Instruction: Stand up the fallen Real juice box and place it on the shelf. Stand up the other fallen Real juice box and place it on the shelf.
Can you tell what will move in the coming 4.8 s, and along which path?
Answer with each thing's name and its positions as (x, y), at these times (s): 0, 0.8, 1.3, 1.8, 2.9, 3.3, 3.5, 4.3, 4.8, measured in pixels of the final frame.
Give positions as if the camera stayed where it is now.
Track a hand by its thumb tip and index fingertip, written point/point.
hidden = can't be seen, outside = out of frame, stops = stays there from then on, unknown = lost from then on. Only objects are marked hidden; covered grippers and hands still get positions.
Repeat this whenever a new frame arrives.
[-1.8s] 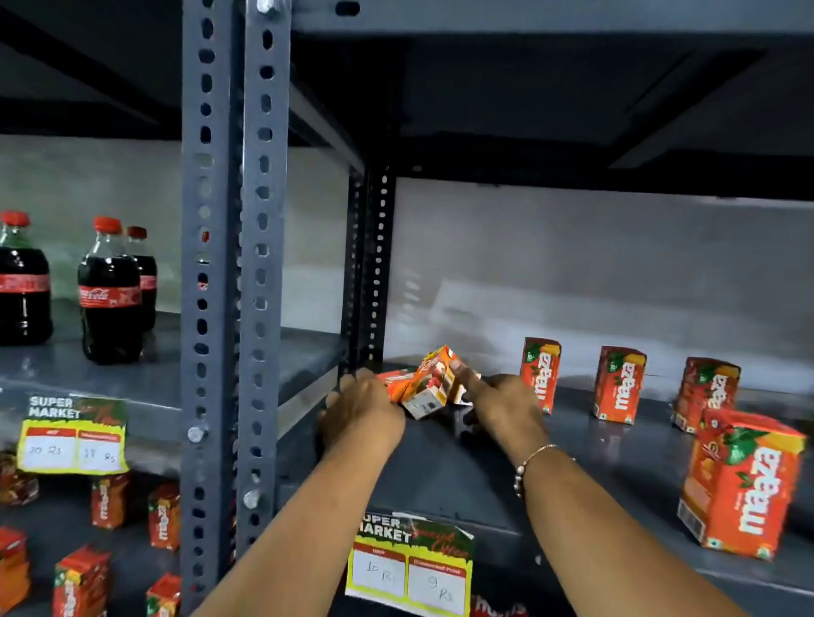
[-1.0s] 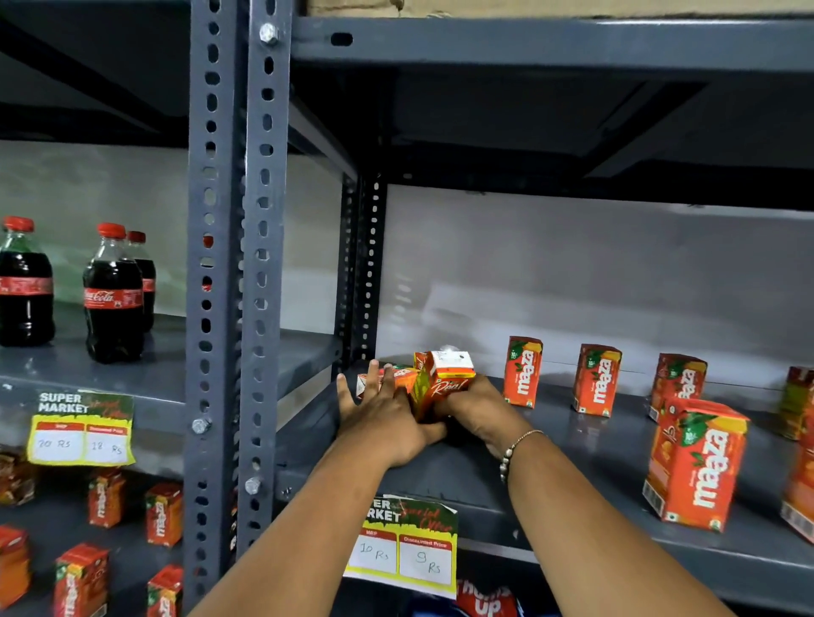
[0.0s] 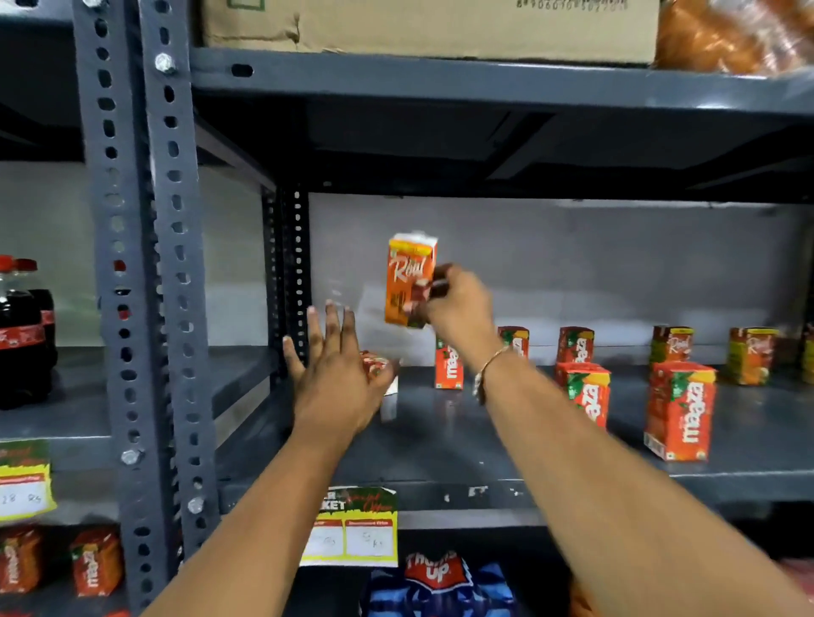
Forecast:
orange Real apple juice box: (410, 280) outside outside outside outside stops
left hand: (395, 353)/(344, 303) (799, 317)/(706, 270) outside/(776, 369) outside/(773, 399) outside/(774, 409) outside outside/(763, 244) (355, 387)/(311, 355) (391, 401)/(352, 376)
right hand: (409, 307)/(420, 281) outside outside outside outside outside outside (400, 383)/(405, 371) (388, 369)/(398, 366)

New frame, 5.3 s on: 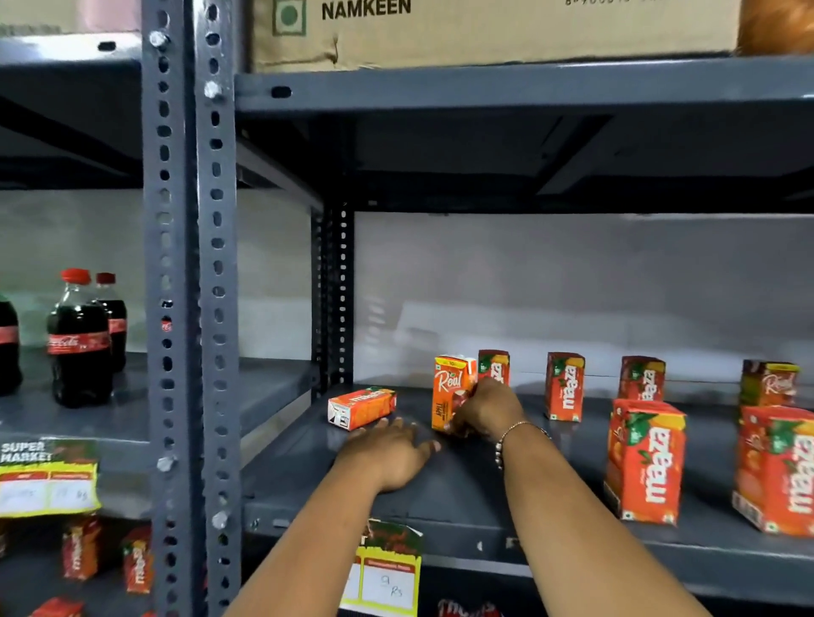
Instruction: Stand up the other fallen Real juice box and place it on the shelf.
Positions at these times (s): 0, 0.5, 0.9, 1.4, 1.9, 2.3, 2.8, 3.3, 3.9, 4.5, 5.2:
orange Real apple juice box: (453, 393) (492, 293) (745, 259) outside outside outside outside outside outside outside outside
left hand: (435, 442)/(414, 419) (449, 409)/(428, 384) (705, 338)/(648, 305) outside outside/(809, 472) outside/(808, 486) outside/(806, 486) outside/(800, 484) outside/(806, 486) outside (806, 367)/(752, 291)
right hand: (451, 421)/(470, 402) (479, 325)/(497, 303) (733, 311)/(740, 273) outside outside outside outside outside outside outside outside

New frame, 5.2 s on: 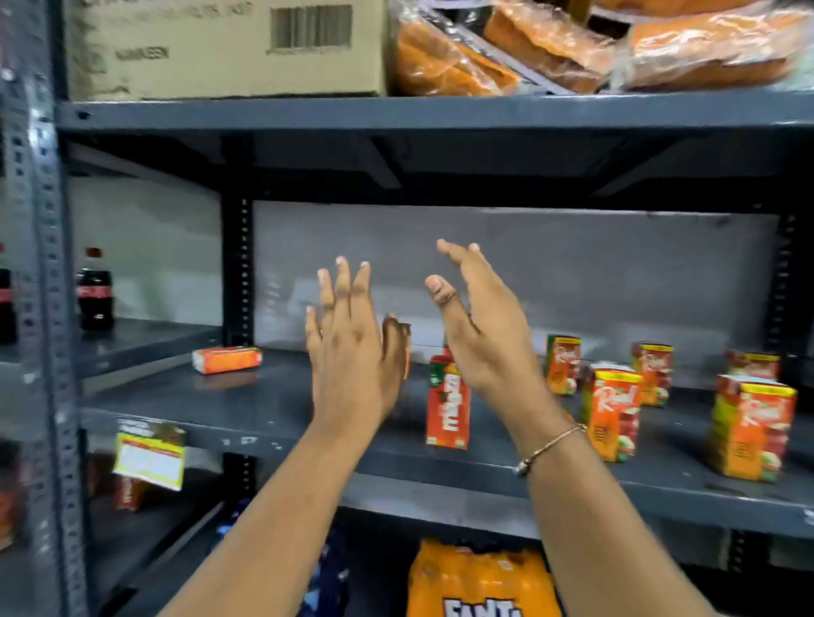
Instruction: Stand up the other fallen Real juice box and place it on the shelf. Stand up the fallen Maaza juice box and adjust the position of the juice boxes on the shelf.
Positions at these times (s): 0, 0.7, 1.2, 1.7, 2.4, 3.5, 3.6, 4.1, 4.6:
red Maaza juice box: (228, 360) (228, 360) (257, 353) (279, 361) (285, 377) (286, 380) (286, 380) (284, 379) (279, 380)
red Maaza juice box: (351, 390) (351, 390) (351, 390) (351, 390) (351, 390) (351, 390) (351, 390) (345, 389) (333, 390)
left hand: (387, 315)/(363, 263) (214, 376)/(191, 348) (235, 360)/(215, 367) (260, 394)/(262, 373) (253, 412)/(263, 398) (264, 414)/(274, 399) stops
right hand: (431, 275)/(439, 236) (241, 381)/(258, 372) (257, 353)/(266, 373) (261, 373)/(273, 352) (255, 391)/(279, 370) (289, 375)/(298, 355) (333, 388)/(356, 356) (349, 422)/(355, 396) (348, 422)/(361, 397)

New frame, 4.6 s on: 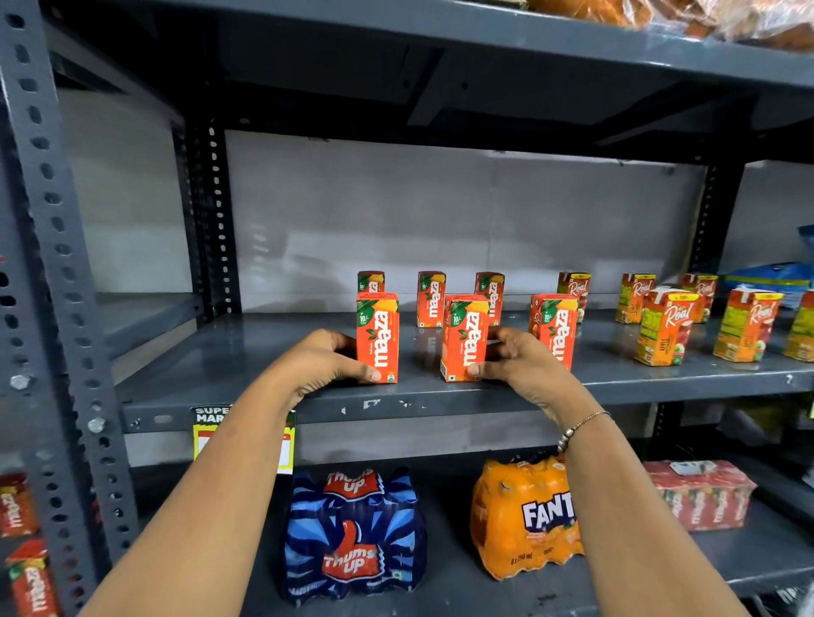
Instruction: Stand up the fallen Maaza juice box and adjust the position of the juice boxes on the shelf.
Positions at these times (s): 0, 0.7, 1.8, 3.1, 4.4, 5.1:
left hand: (382, 378)/(378, 359) (445, 325)/(418, 265) (470, 374)/(457, 346) (471, 372)/(461, 344) (657, 355)/(641, 316) (667, 356)/(655, 333)
right hand: (466, 369)/(467, 344) (558, 347)/(576, 309) (546, 364)/(541, 332) (544, 365)/(541, 331) (719, 333)/(737, 314) (746, 350)/(757, 317)

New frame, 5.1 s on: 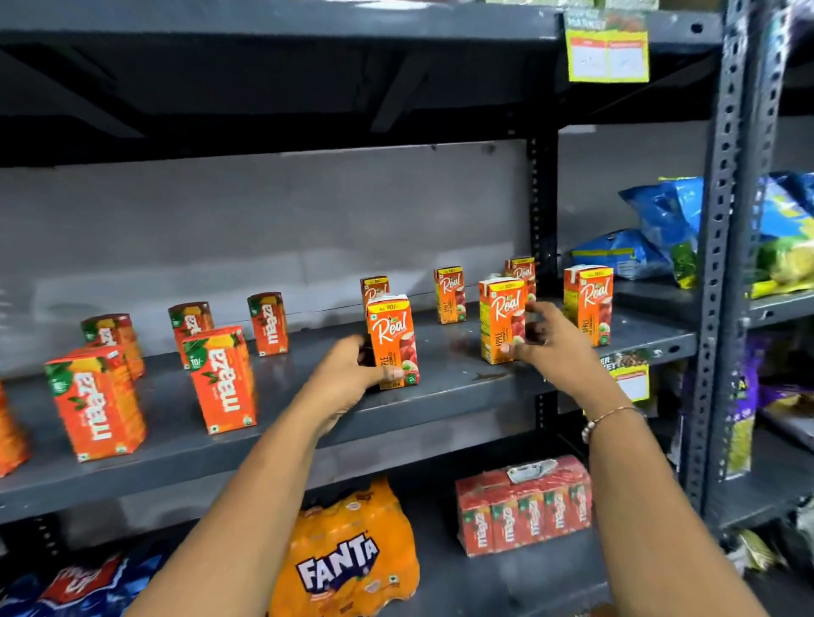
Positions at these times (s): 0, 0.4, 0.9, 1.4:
right hand: (502, 348)/(520, 307) (506, 347)/(507, 326) stops

